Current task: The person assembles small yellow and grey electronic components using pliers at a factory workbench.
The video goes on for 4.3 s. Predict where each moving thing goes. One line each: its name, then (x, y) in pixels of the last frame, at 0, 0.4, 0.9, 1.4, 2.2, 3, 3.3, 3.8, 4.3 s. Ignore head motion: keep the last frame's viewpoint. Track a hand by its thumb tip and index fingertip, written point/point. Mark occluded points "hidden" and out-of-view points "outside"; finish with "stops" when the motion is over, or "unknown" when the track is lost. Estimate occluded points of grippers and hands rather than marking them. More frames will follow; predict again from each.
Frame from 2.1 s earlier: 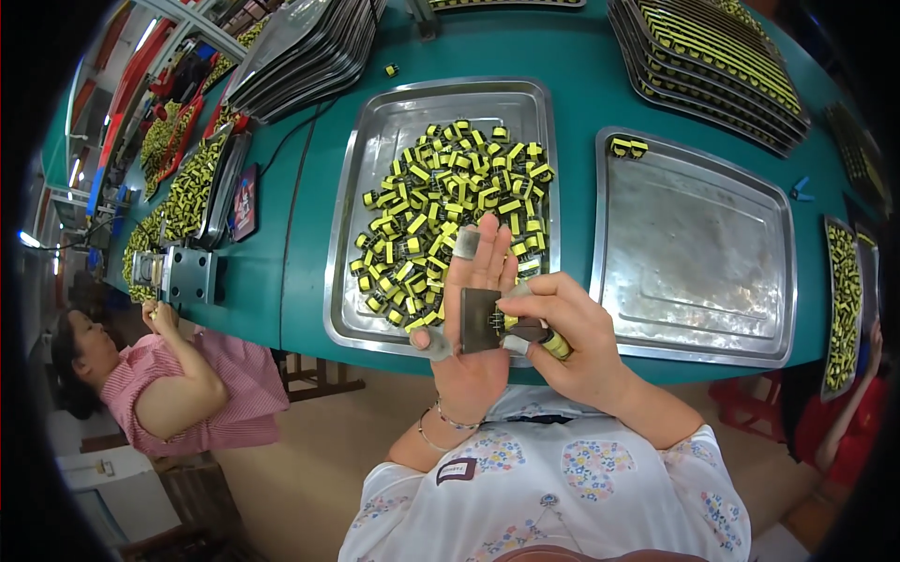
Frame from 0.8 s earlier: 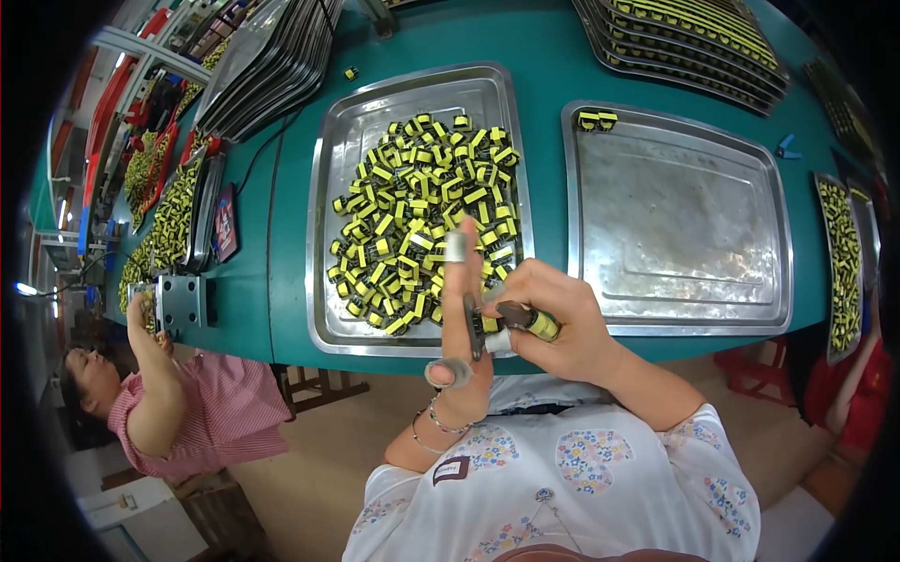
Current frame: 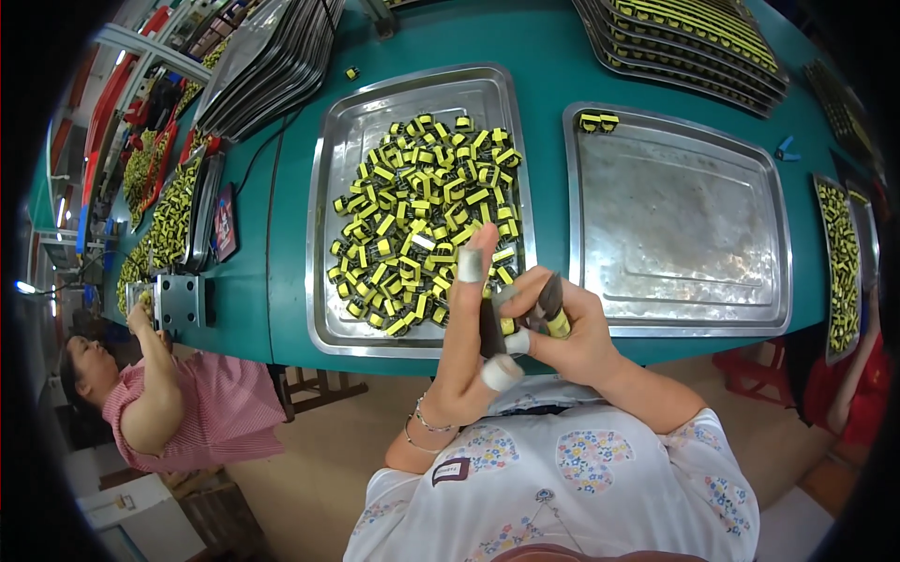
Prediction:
pliers with yellow-green handles: (554, 308) (553, 290) (551, 343) (596, 319) (626, 118) (567, 289) (564, 298) (566, 301) (555, 304)
dark square metal plate: (489, 327) (498, 324) (519, 343) (420, 334) (370, 328) (451, 306) (458, 312) (462, 313) (451, 326)
yellow and grey component: (508, 325) (529, 308) (545, 305) (561, 302) (621, 126) stops
yellow and grey component: hidden hidden hidden hidden (401, 301) (496, 291) (504, 300) (508, 301) (493, 298)
left hand: (519, 359)/(476, 234) (544, 349)/(471, 249) (498, 301)/(529, 277) (446, 311)/(430, 283) (389, 309)/(383, 280) (479, 294)/(497, 260) (491, 300)/(505, 273) (498, 308)/(506, 277) (502, 313)/(477, 276)
right hand: (510, 338)/(506, 315) (510, 327)/(503, 298) (538, 335)/(510, 317) (599, 302)/(571, 275) (627, 130)/(626, 109) (575, 307)/(565, 277) (576, 311)/(562, 283) (581, 311)/(571, 289) (563, 321)/(555, 291)

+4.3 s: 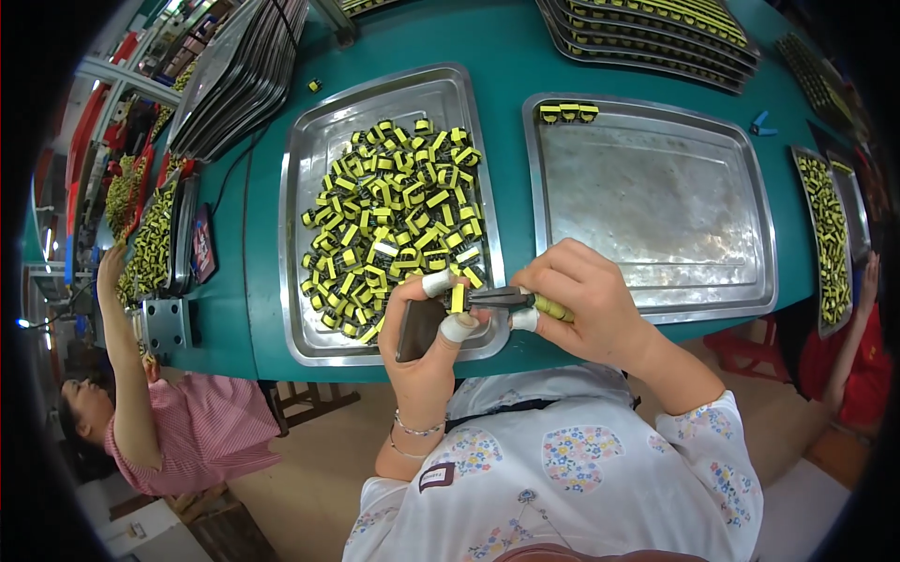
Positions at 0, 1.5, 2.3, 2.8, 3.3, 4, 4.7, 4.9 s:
pliers with yellow-green handles: (525, 299) (511, 298) (525, 286) (509, 282) (514, 293) (510, 299) (514, 289) (522, 285)
dark square metal plate: (419, 329) (405, 327) (397, 323) (416, 318) (405, 325) (412, 339) (422, 329) (400, 319)
yellow and grey component: (458, 298) (442, 297) (440, 297) (462, 302) (443, 293) (447, 303) (479, 314) (484, 305)
left hand: (468, 313)/(442, 278) (449, 308)/(428, 279) (427, 302)/(424, 265) (433, 296)/(445, 265) (440, 304)/(428, 269) (453, 316)/(423, 290) (438, 306)/(445, 274) (359, 321)/(388, 267)
right hand: (535, 316)/(523, 286) (521, 313)/(515, 286) (511, 311)/(513, 282) (488, 309)/(472, 285) (520, 310)/(504, 277) (523, 312)/(508, 286) (489, 321)/(470, 296) (493, 320)/(477, 288)

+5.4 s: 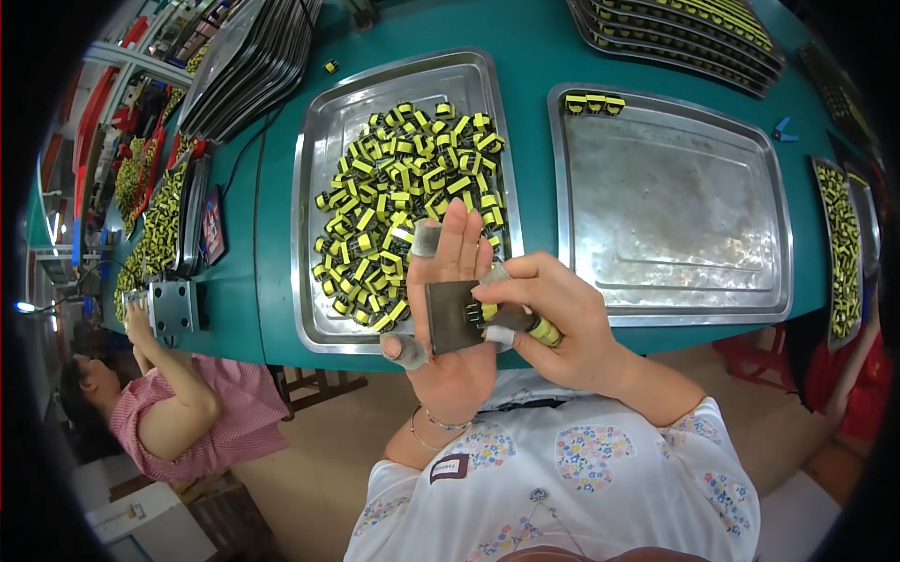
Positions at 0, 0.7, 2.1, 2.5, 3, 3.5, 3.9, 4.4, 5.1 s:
pliers with yellow-green handles: (529, 325) (528, 320) (531, 319) (536, 338) (518, 375) (650, 151) (637, 102) (643, 151) (793, 223)
dark square metal plate: (454, 315) (457, 318) (475, 329) (478, 346) (495, 320) (377, 302) (363, 308) (414, 309) (492, 318)
yellow and grey component: (485, 312) (482, 319) (490, 322) (489, 338) (514, 310) (623, 152) (633, 109) stops
yellow and grey component: hidden hidden hidden hidden hidden hidden (375, 285) (458, 285) (533, 299)
left hand: (370, 345)/(424, 218) (366, 344)/(435, 220) (453, 387)/(453, 228) (462, 434)/(458, 232) (473, 326)/(504, 252) (395, 278)/(378, 259) (394, 280)/(365, 261) (441, 288)/(450, 244) (541, 316)/(536, 272)
right hand: (524, 327)/(485, 294) (525, 332)/(491, 300) (519, 332)/(500, 313) (523, 351)/(501, 328) (524, 349)/(501, 342) (654, 171)/(641, 135) (645, 116)/(638, 92) (638, 166)/(640, 140) (782, 225)/(790, 225)

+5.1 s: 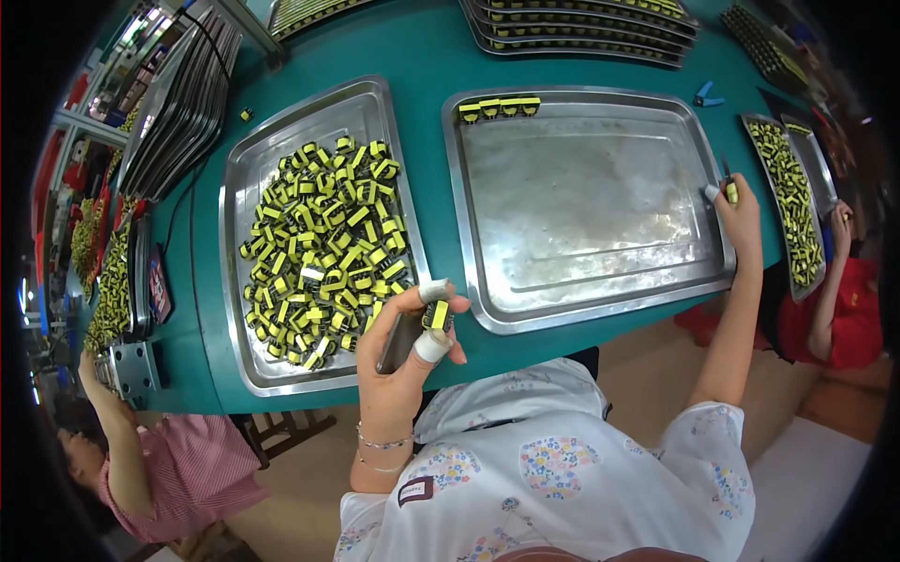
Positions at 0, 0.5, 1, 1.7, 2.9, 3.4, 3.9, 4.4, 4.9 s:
pliers with yellow-green handles: (730, 184) (713, 174) (616, 267) (506, 304) (521, 291) (510, 278) (496, 322) (485, 342) (491, 341)
dark square metal plate: (399, 341) (440, 331) (404, 315) (412, 335) (405, 323) (416, 325) (413, 333) (422, 338) (428, 338)
yellow and grey component: (437, 316) (478, 309) (448, 292) (447, 302) (449, 302) (476, 307) (444, 326) (439, 336) (444, 336)
mostly empty steel tray: (591, 204) (566, 206) stops
left hand: (445, 332)/(441, 289) (485, 326)/(477, 285) (435, 298)/(446, 266) (455, 317)/(438, 279) (439, 309)/(437, 274) (440, 306)/(446, 281) (328, 354)/(397, 245) (356, 365)/(399, 247) (380, 374)/(402, 248)
right hand: (717, 189)/(727, 187) (706, 183)/(712, 173) (602, 271)/(601, 241) (526, 317)/(512, 295) (501, 311)/(501, 287) (488, 313)/(471, 293) (467, 336)/(455, 308) (481, 345)/(446, 323) (482, 344)/(453, 328)

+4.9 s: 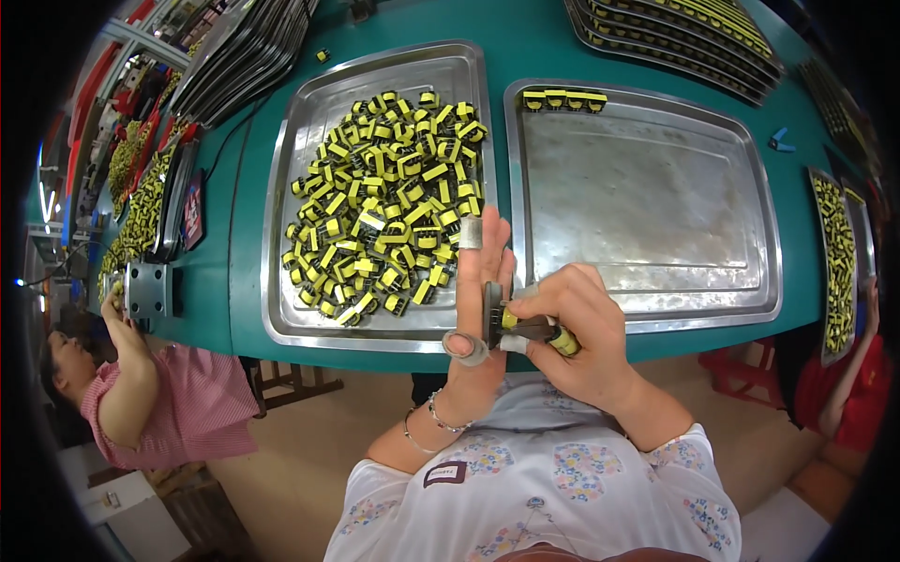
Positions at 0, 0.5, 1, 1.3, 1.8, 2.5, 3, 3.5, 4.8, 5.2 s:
pliers with yellow-green handles: (548, 333) (553, 353) (606, 383) (668, 147) (611, 95) (599, 284) (575, 307) (577, 320) (581, 303) (572, 309)
dark square metal plate: (491, 315) (502, 327) (452, 343) (367, 333) (375, 308) (454, 311) (455, 311) (470, 321) stops
yellow and grey component: (506, 318) (523, 337) (574, 357) (646, 147) (608, 106) stops
yellow and grey component: hidden hidden hidden hidden hidden (496, 297) (511, 291) (523, 311) (512, 297) (515, 297)
left hand: (439, 344)/(474, 215) (445, 310)/(521, 236) (476, 309)/(479, 266) (371, 306)/(380, 272) (380, 297)/(381, 259) (503, 312)/(496, 259) (500, 296)/(505, 257) (511, 314)/(523, 282) (523, 314)/(498, 281) (525, 315)/(499, 282)
right hand: (536, 335)/(515, 311) (545, 347)/(522, 322) (582, 354)/(570, 334) (665, 166)/(657, 132) (615, 111)/(614, 90) (604, 304)/(591, 267) (592, 326)/(575, 292) (589, 325)/(574, 298) stops

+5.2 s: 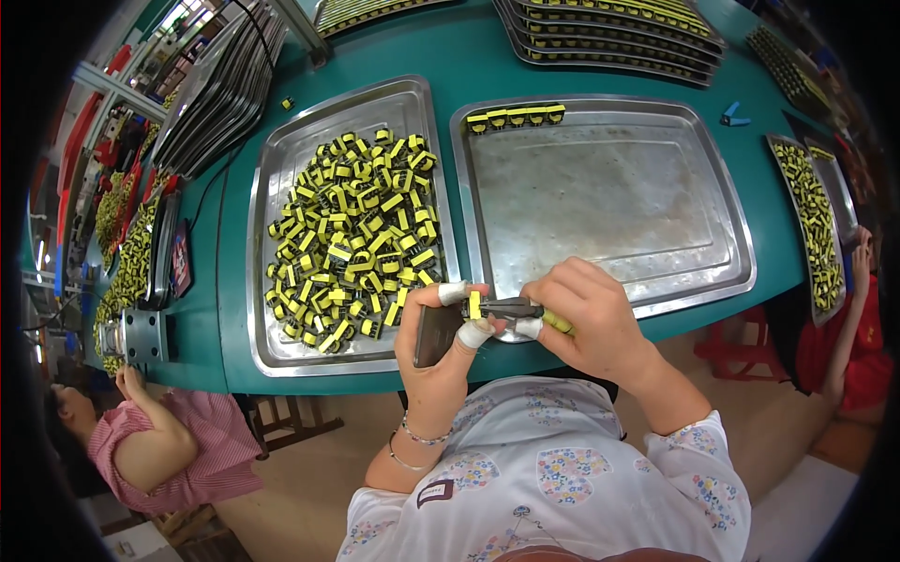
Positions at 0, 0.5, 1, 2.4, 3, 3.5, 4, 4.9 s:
pliers with yellow-green handles: (536, 312) (551, 290) (536, 276) (507, 342) (517, 342) (529, 381) (621, 127) (575, 106)
dark square metal plate: (436, 334) (428, 332) (400, 340) (444, 343) (453, 341) (407, 319) (375, 302) (401, 336)
yellow and grey component: (475, 305) (477, 313) (505, 311) (467, 338) (479, 344) (509, 362) (606, 131) (572, 113)
left hand: (486, 320)/(459, 293) (460, 314)/(461, 276) (404, 320)/(436, 274) (388, 379)/(435, 244) (404, 350)/(459, 250) (442, 317)/(441, 275) (373, 288)/(369, 260) (437, 329)/(429, 282)
right hand: (550, 324)/(535, 300) (525, 321)/(518, 291) (515, 312)/(495, 301) (505, 352)/(476, 331) (515, 354)/(481, 332) (532, 352)/(501, 343) (628, 144)/(617, 115) (579, 119)/(580, 101)

